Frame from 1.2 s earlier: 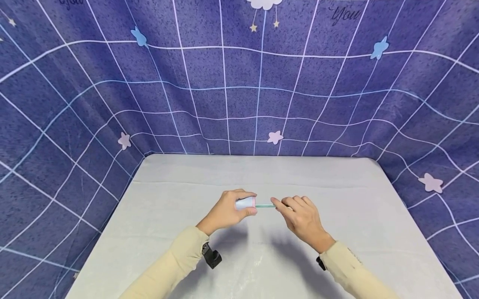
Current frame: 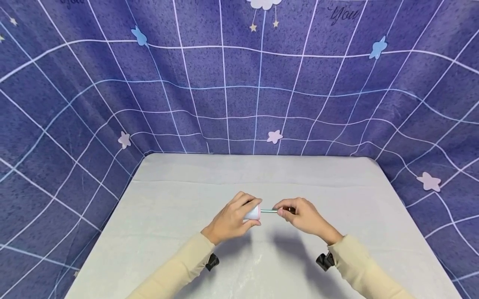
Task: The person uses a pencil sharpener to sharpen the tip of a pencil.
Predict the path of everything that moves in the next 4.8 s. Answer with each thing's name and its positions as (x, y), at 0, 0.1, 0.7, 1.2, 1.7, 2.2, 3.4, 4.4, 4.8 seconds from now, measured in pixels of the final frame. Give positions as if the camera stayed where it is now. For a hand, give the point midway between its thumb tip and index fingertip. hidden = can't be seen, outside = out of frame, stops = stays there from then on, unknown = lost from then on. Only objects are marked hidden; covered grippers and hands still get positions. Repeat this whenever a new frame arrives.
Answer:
light blue and pink pencil sharpener: (251, 213) (250, 211) (245, 198) (247, 198) (249, 209) (247, 201) (249, 212) (243, 197) (245, 201)
green pencil: (278, 211) (276, 209) (272, 199) (273, 200) (275, 206) (273, 200) (275, 211) (269, 198) (272, 202)
left hand: (257, 212) (255, 209) (251, 197) (254, 199) (254, 207) (253, 200) (255, 211) (249, 196) (253, 202)
right hand: (271, 212) (269, 210) (271, 200) (274, 196) (269, 206) (270, 200) (269, 211) (269, 198) (271, 198)

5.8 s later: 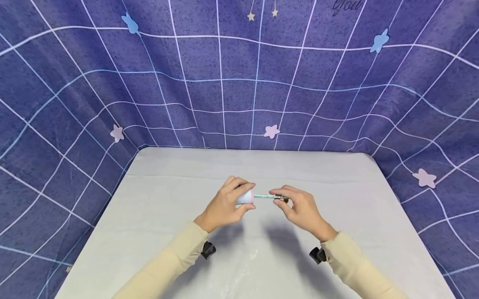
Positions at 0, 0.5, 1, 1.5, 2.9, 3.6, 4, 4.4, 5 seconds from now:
light blue and pink pencil sharpener: (245, 197) (240, 192) (244, 206) (248, 209) (248, 211) (239, 192) (244, 199) (246, 210) (239, 194)
green pencil: (270, 197) (268, 195) (270, 204) (271, 208) (272, 211) (266, 193) (270, 201) (269, 207) (266, 193)
left hand: (251, 196) (248, 193) (251, 206) (253, 208) (250, 210) (246, 193) (252, 201) (252, 208) (247, 194)
right hand: (266, 198) (269, 191) (263, 205) (265, 211) (267, 217) (266, 194) (266, 199) (263, 209) (264, 192)

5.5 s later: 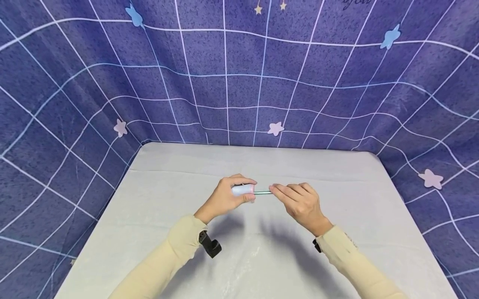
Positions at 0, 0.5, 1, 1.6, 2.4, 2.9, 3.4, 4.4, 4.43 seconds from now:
light blue and pink pencil sharpener: (243, 190) (253, 204) (255, 200) (247, 191) (251, 200) (244, 193) (252, 208) (249, 198) (249, 199)
green pencil: (270, 193) (278, 199) (279, 196) (274, 188) (275, 197) (272, 195) (276, 205) (275, 200) (275, 200)
left hand: (252, 191) (258, 206) (259, 201) (254, 190) (257, 202) (252, 194) (258, 210) (256, 200) (257, 201)
right hand: (270, 188) (271, 200) (272, 197) (272, 186) (270, 199) (269, 194) (268, 205) (269, 198) (269, 199)

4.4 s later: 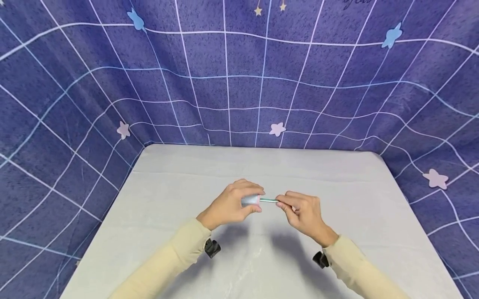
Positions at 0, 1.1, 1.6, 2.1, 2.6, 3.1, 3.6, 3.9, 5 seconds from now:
light blue and pink pencil sharpener: (251, 200) (246, 198) (256, 212) (252, 205) (247, 203) (258, 215) (255, 209) (249, 200) (256, 214)
green pencil: (277, 201) (273, 203) (280, 209) (278, 204) (275, 207) (281, 213) (281, 208) (277, 202) (279, 214)
left hand: (258, 202) (255, 201) (261, 213) (258, 206) (255, 206) (264, 218) (261, 212) (256, 202) (259, 220)
right hand: (270, 200) (272, 200) (271, 210) (271, 204) (272, 205) (274, 215) (272, 211) (271, 202) (271, 217)

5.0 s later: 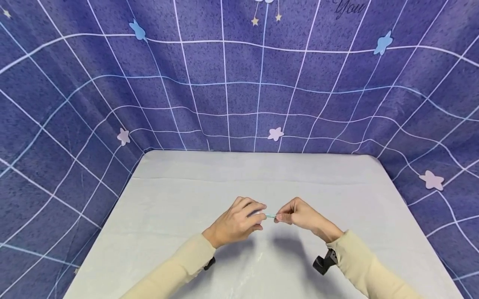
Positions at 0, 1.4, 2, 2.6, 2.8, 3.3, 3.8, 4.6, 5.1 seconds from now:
light blue and pink pencil sharpener: (256, 217) (257, 214) (251, 200) (258, 207) (257, 207) (248, 204) (250, 208) (248, 202) (249, 203)
green pencil: (278, 217) (280, 214) (277, 204) (281, 205) (281, 205) (276, 203) (278, 206) (276, 200) (277, 204)
left hand: (259, 222) (260, 219) (259, 202) (260, 212) (259, 211) (256, 206) (259, 212) (257, 204) (259, 208)
right hand: (271, 219) (272, 217) (273, 201) (272, 209) (273, 210) (271, 202) (273, 207) (272, 199) (273, 202)

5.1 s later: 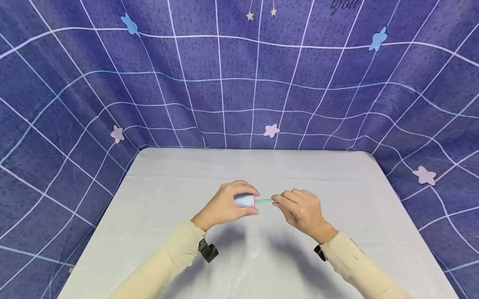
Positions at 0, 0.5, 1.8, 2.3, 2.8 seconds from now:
light blue and pink pencil sharpener: (245, 200) (247, 204) (238, 200) (237, 190) (238, 185)
green pencil: (272, 201) (273, 201) hidden (289, 189) (298, 189)
left hand: (255, 205) (254, 206) (244, 204) (241, 192) (236, 186)

